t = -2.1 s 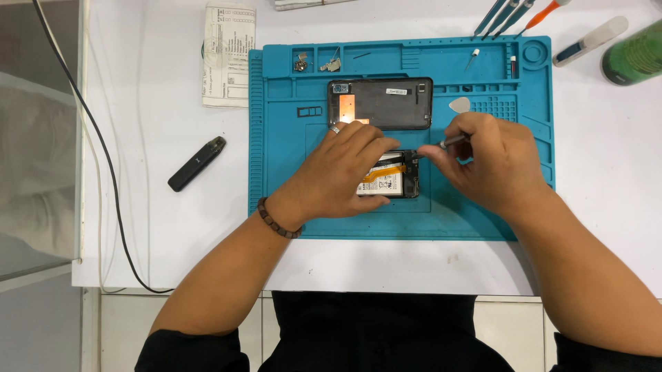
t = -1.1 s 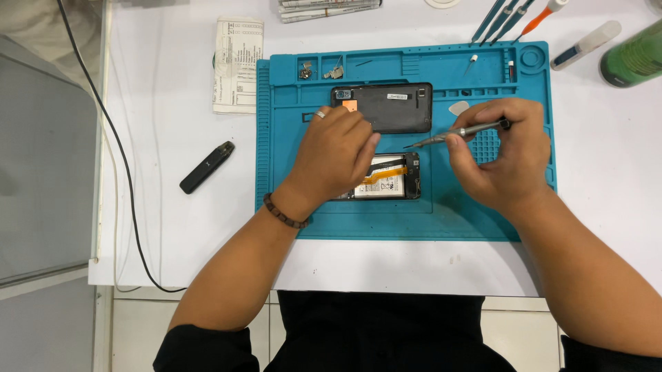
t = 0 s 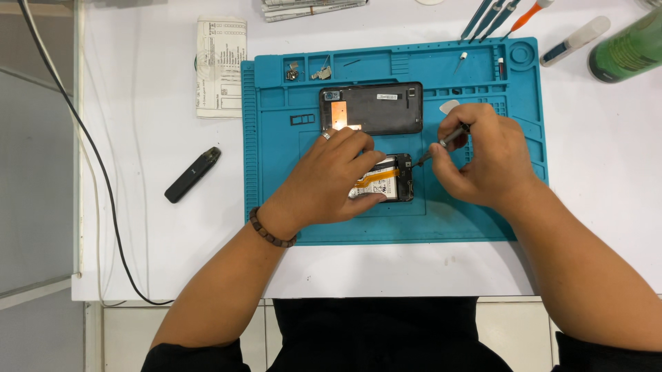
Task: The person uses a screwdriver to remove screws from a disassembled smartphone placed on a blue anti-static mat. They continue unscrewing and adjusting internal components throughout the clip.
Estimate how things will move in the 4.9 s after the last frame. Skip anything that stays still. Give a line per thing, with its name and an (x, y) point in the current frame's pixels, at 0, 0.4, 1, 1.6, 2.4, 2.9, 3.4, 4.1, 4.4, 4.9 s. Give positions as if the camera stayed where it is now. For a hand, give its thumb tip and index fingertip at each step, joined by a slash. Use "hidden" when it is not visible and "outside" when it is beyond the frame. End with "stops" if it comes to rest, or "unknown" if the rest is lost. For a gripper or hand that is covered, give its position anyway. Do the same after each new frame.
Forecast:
silver precision screwdriver: (443, 144) (437, 152) (429, 159) (437, 155) (434, 154) (433, 157) (435, 156) (436, 152) stops
right hand: (437, 138)/(445, 127) (425, 150)/(439, 139) (430, 168)/(421, 157) (429, 152)/(444, 152) (428, 160)/(431, 146) (425, 160)/(430, 150) (428, 156)/(434, 146) (430, 155)/(434, 143) (419, 155)/(452, 137) (412, 165)/(448, 140)

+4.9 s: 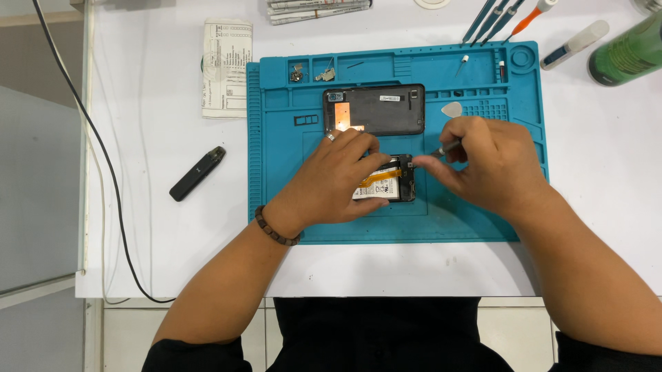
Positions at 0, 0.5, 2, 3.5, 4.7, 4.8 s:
silver precision screwdriver: (442, 151) (441, 152) (443, 149) (447, 137) (440, 132) (434, 138)
left hand: (388, 203)/(389, 160) (388, 202)/(389, 161) (388, 195)/(386, 160) (388, 190)/(387, 160) (394, 177)/(391, 158) (393, 175)/(392, 161)
right hand: (415, 165)/(450, 140) (430, 162)/(440, 140) (437, 152)/(446, 138) (442, 138)/(457, 118) (442, 134)/(447, 114) (437, 139)/(445, 119)

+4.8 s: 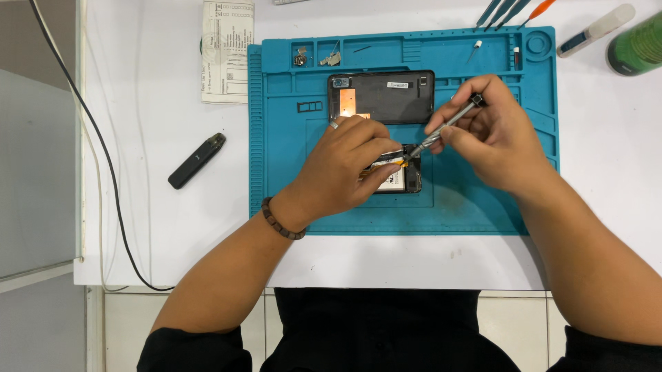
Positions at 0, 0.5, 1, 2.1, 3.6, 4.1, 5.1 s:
silver precision screwdriver: (445, 127) (454, 121) (462, 124) (443, 149) (436, 156) (435, 160) (443, 160)
left hand: (400, 166)/(400, 150) (371, 135)/(364, 145) (366, 120)/(367, 109) (396, 194)/(399, 152) (396, 194)/(400, 151) (396, 194)/(399, 151) (387, 196)/(397, 141)
right hand: (447, 129)/(457, 108) (453, 119)/(474, 103) (458, 121)/(478, 101) (433, 150)/(444, 140) (418, 172)/(437, 146) (434, 163)/(438, 155) (430, 160)/(449, 153)

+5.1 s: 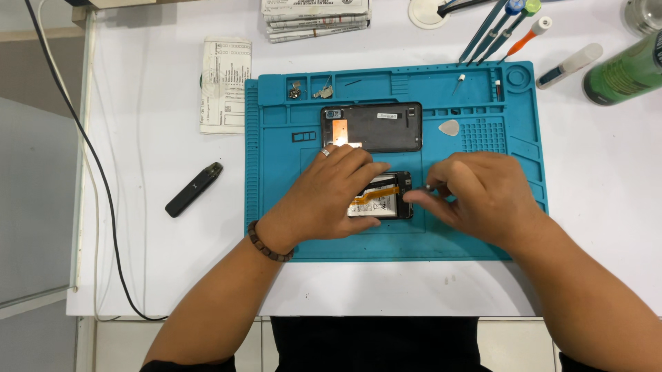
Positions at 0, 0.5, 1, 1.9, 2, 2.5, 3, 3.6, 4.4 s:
silver precision screwdriver: (429, 188) (424, 187) (424, 189) (426, 188) (426, 190) (426, 186) (428, 183) (435, 174) (443, 169)
left hand: (378, 223)/(385, 170) (381, 221)/(384, 173) (383, 219)/(383, 175) (350, 164)/(371, 155) (366, 175)/(374, 158) (375, 185)/(374, 171) (378, 186)/(375, 176) (385, 190)/(379, 192) (381, 190)/(375, 170)
right hand: (418, 188)/(435, 182) (413, 193)/(423, 181) (421, 193)/(419, 186) (419, 186)/(427, 185) (419, 191)/(420, 186) (418, 186)/(422, 180) (420, 186)/(431, 175) (427, 175)/(450, 166) (440, 170)/(445, 159)

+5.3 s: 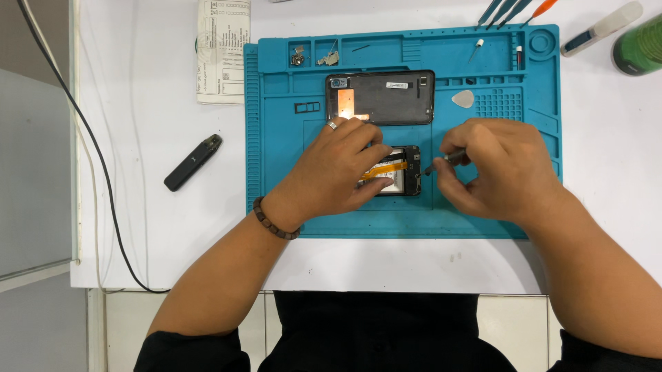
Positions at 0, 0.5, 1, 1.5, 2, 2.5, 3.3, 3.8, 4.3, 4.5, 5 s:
left hand: (389, 181)/(388, 154) (381, 158)/(380, 161) (389, 160)/(371, 167) (383, 162)/(376, 165) (390, 163)/(386, 164) (396, 183)/(395, 149) (396, 191)/(396, 154) stops
right hand: (440, 155)/(451, 149) (427, 166)/(439, 157) (420, 179)/(438, 157) (436, 170)/(440, 162) (434, 162)/(442, 160) (430, 161)/(448, 153) (454, 170)/(438, 158) (436, 161)/(449, 155) (428, 160)/(457, 152) (443, 165)/(445, 151) (445, 163)/(446, 152)

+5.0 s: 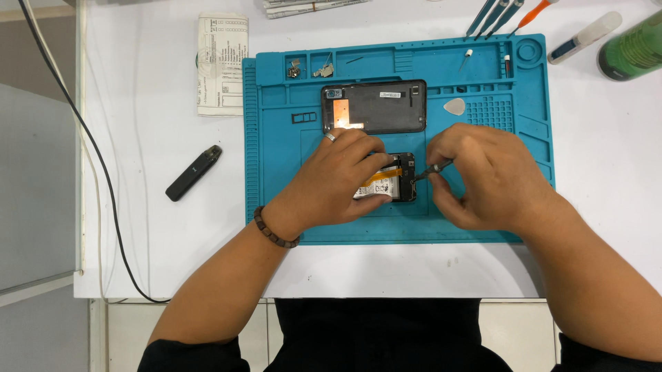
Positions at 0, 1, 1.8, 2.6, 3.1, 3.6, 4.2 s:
silver precision screwdriver: (435, 167) (436, 169) (445, 152) (451, 149) (437, 173) (438, 172) (438, 187)
left hand: (392, 197)/(389, 164) (393, 198)/(390, 162) (395, 194)/(397, 171) (354, 128)/(357, 108) (387, 205)/(391, 161) stops
right hand: (438, 169)/(437, 159) (429, 165)/(447, 166) (435, 153)/(459, 141) (438, 149)/(463, 146) (434, 169)/(442, 165) (432, 170)/(439, 165) (452, 190)/(437, 188)

